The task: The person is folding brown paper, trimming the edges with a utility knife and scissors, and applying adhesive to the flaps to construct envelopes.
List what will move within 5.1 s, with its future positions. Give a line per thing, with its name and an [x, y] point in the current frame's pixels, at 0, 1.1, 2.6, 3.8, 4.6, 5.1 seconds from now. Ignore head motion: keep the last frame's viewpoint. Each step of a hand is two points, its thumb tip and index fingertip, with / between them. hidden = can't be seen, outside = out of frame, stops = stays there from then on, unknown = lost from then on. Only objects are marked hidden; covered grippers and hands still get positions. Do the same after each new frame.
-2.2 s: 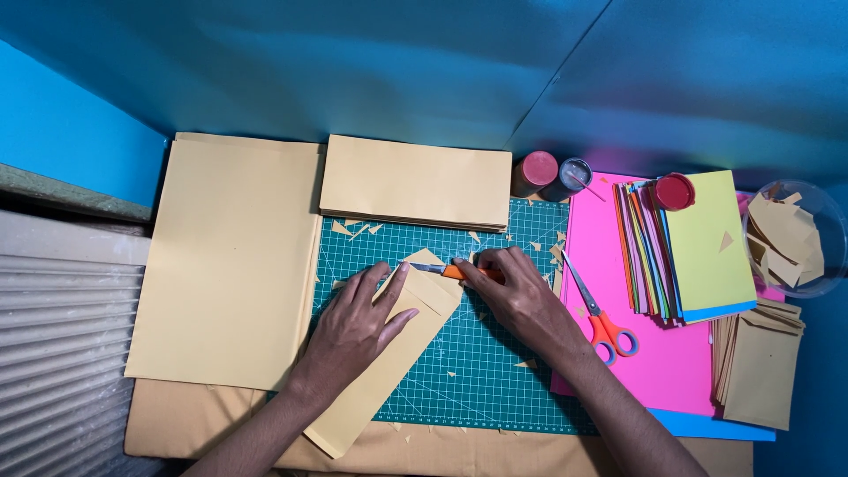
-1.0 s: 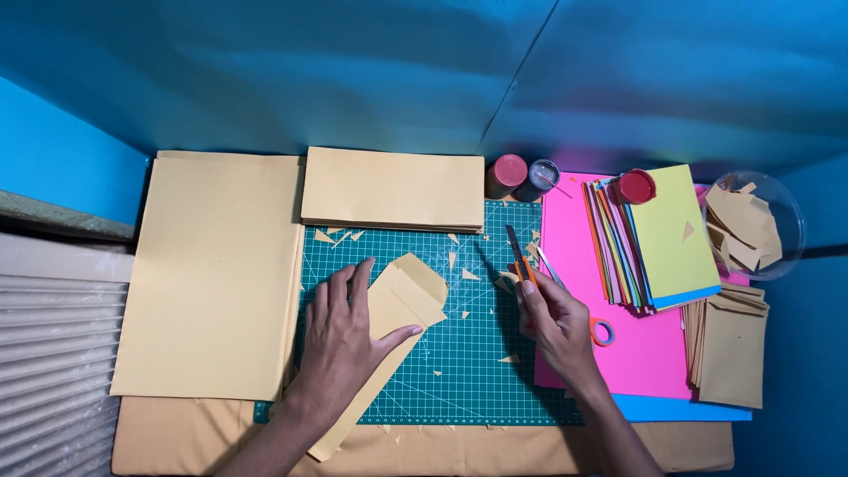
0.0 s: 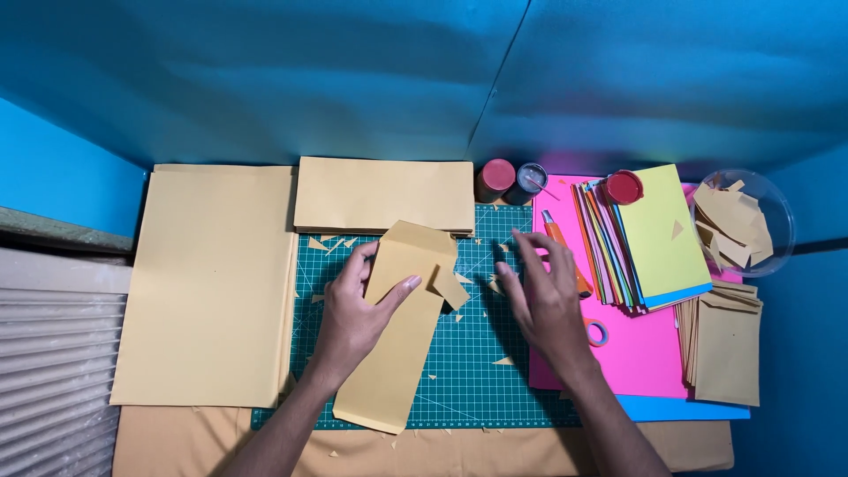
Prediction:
brown paper envelope: [396, 327] [431, 316] [420, 286] [425, 350] [408, 328] [407, 331]
wide brown paper offcut: [449, 286] [486, 279] [513, 314] stops
left hand: [418, 283]/[392, 247] [408, 247]/[403, 235] [382, 247]/[373, 253] [431, 292]/[429, 252] [419, 286]/[419, 259] [415, 287]/[415, 252]
right hand: [504, 264]/[513, 231] [464, 276]/[466, 244] [439, 318]/[441, 313] [465, 254]/[477, 222] [486, 274]/[495, 237] [494, 281]/[495, 254]

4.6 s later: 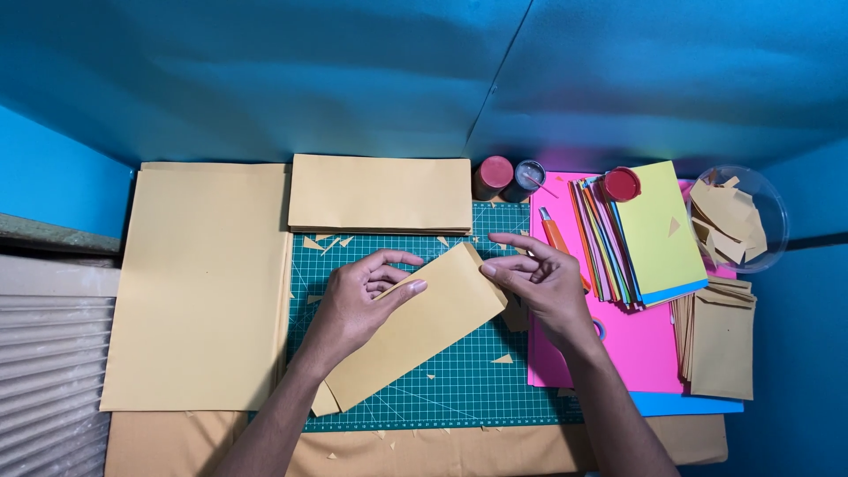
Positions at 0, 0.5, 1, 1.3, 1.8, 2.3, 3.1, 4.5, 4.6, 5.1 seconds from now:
brown paper envelope: [405, 329] [404, 332] [438, 350] [437, 360] [436, 361] [436, 365] [451, 369] [434, 370] stops
left hand: [416, 287]/[416, 258] [413, 287]/[412, 251] [429, 288]/[422, 260] [425, 262]/[422, 260] [426, 273]/[424, 260] [434, 273]/[433, 267] [407, 281]/[409, 279] [440, 272]/[442, 273] stops
right hand: [484, 274]/[492, 236] [492, 281]/[493, 253] [468, 263]/[468, 246] [457, 272]/[457, 248] [463, 274]/[463, 255] [464, 273]/[460, 267] [476, 275]/[472, 268] [467, 272]/[462, 262] [465, 272]/[457, 271] [465, 286]/[460, 278]

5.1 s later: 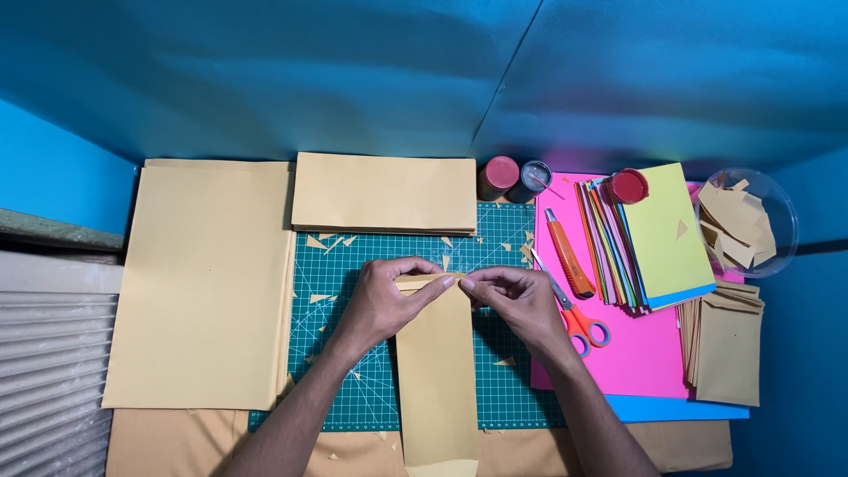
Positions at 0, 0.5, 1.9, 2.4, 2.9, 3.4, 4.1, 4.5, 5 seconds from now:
brown paper envelope: [437, 374] [447, 379] [371, 370] [375, 380] [356, 370] [352, 368] [355, 367] [357, 361] [361, 360]
orange utility knife: [568, 254] [568, 254] [567, 255] [536, 272] [508, 280] [517, 281] [479, 317] [481, 313] [483, 306]
left hand: [445, 278]/[447, 277] [451, 288]/[454, 287] [409, 294]/[406, 256] [450, 349]/[447, 294] [420, 310]/[423, 274] [407, 289]/[422, 272] [417, 298]/[425, 276] [415, 307]/[435, 279] [403, 309]/[434, 286]
right hand: [469, 287]/[464, 279] [461, 289]/[456, 286] [554, 258]/[572, 242] [545, 276]/[529, 252] [512, 305]/[506, 271] [532, 297]/[517, 275] [492, 338]/[485, 303] [501, 334]/[485, 299] [508, 327]/[483, 292]

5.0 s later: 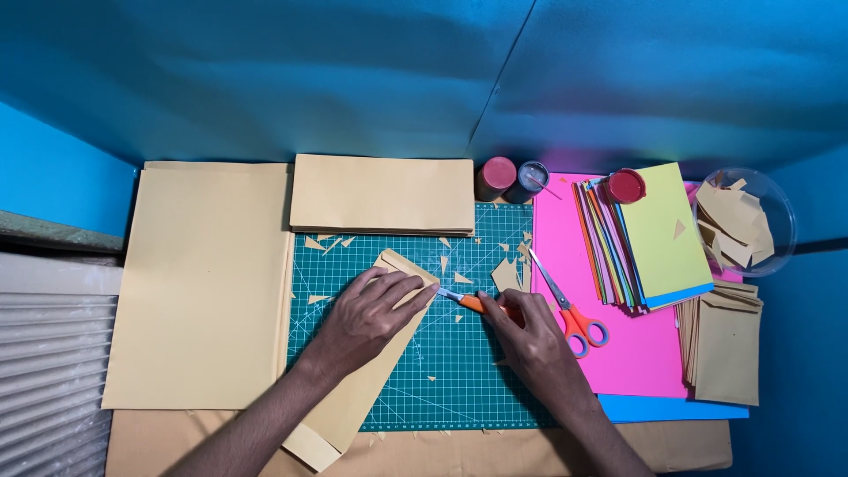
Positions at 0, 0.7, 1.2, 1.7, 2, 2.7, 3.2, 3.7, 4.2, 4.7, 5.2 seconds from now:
orange utility knife: [482, 306] [485, 300] [489, 298] [486, 295] [484, 294] [483, 294] [482, 292] [480, 291] [478, 290] stops
left hand: [402, 310]/[434, 287] [402, 308]/[434, 286] [415, 310]/[430, 296] stops
right hand: [507, 327]/[482, 293] [499, 314]/[483, 287] [507, 306]/[484, 289] [504, 304]/[481, 288] [500, 303]/[479, 287] [500, 301]/[478, 286] [495, 300]/[476, 286] [495, 300]/[475, 286] [493, 298]/[473, 284] stops

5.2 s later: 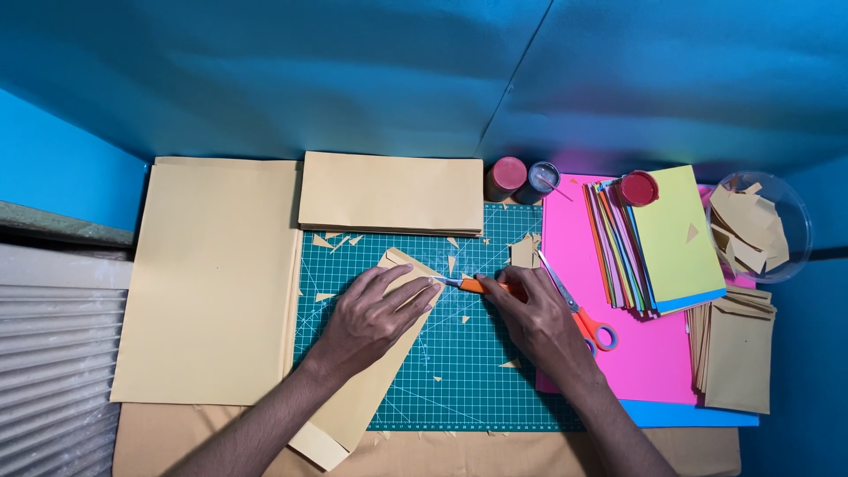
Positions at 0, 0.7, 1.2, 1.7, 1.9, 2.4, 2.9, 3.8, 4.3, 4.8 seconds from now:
orange utility knife: [482, 286] [480, 279] [473, 274] [469, 271] [466, 268] [463, 267] [462, 267] [483, 268] [494, 280] [480, 282]
left hand: [423, 309]/[433, 293] [423, 309]/[433, 294] [422, 308]/[434, 294] [423, 308]/[435, 292] [423, 307]/[435, 290] [425, 307]/[435, 293] [426, 307]/[432, 290] [415, 306]/[411, 299] [422, 306]/[418, 282] [425, 306]/[423, 268]
right hand: [500, 294]/[479, 279] [500, 286]/[475, 272] [494, 281]/[470, 269] [491, 280]/[465, 265] [487, 277]/[462, 264] [485, 274]/[458, 260] [485, 275]/[458, 262] [501, 278]/[481, 265] [514, 292]/[493, 275] [498, 292]/[475, 279]

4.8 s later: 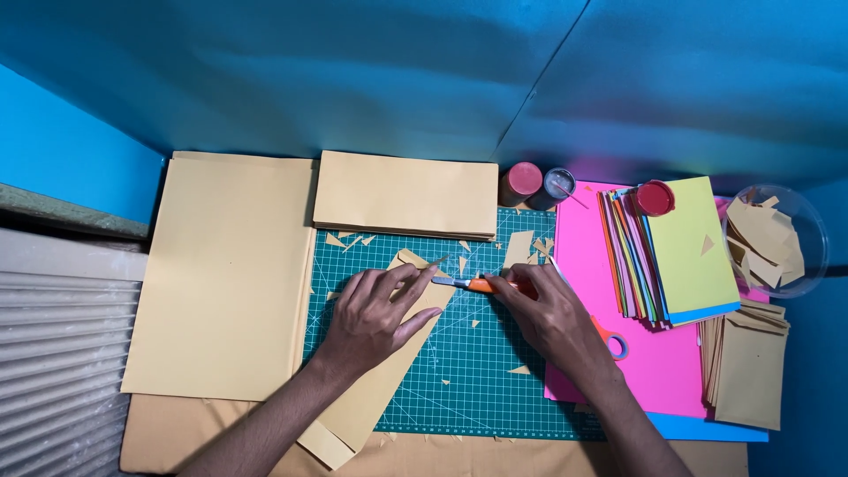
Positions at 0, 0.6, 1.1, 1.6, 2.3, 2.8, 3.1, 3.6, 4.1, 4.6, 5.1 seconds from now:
orange utility knife: [492, 286] [469, 268] [466, 267] [463, 266] [460, 265] [458, 263] [456, 263] [445, 256] [547, 280] [586, 278] [616, 257]
thin brown paper strip: hidden hidden hidden hidden hidden hidden hidden hidden [466, 294] [473, 322] [480, 313]
left hand: [436, 308]/[435, 271] [435, 311]/[412, 269] [432, 311]/[417, 272] [433, 310]/[418, 271] [433, 309]/[417, 272] [433, 308]/[417, 273] [433, 308]/[419, 273] [435, 309]/[418, 275] [418, 302]/[455, 287] [445, 322]/[461, 314] [459, 320]/[454, 292]
right hand: [509, 297]/[487, 282] [486, 277]/[464, 264] [483, 277]/[461, 264] [480, 276]/[459, 262] [479, 274]/[457, 262] [475, 274]/[454, 260] [475, 272]/[452, 260] [464, 268]/[440, 256] [559, 299]/[551, 277] [587, 298]/[573, 282] [611, 290]/[620, 241]

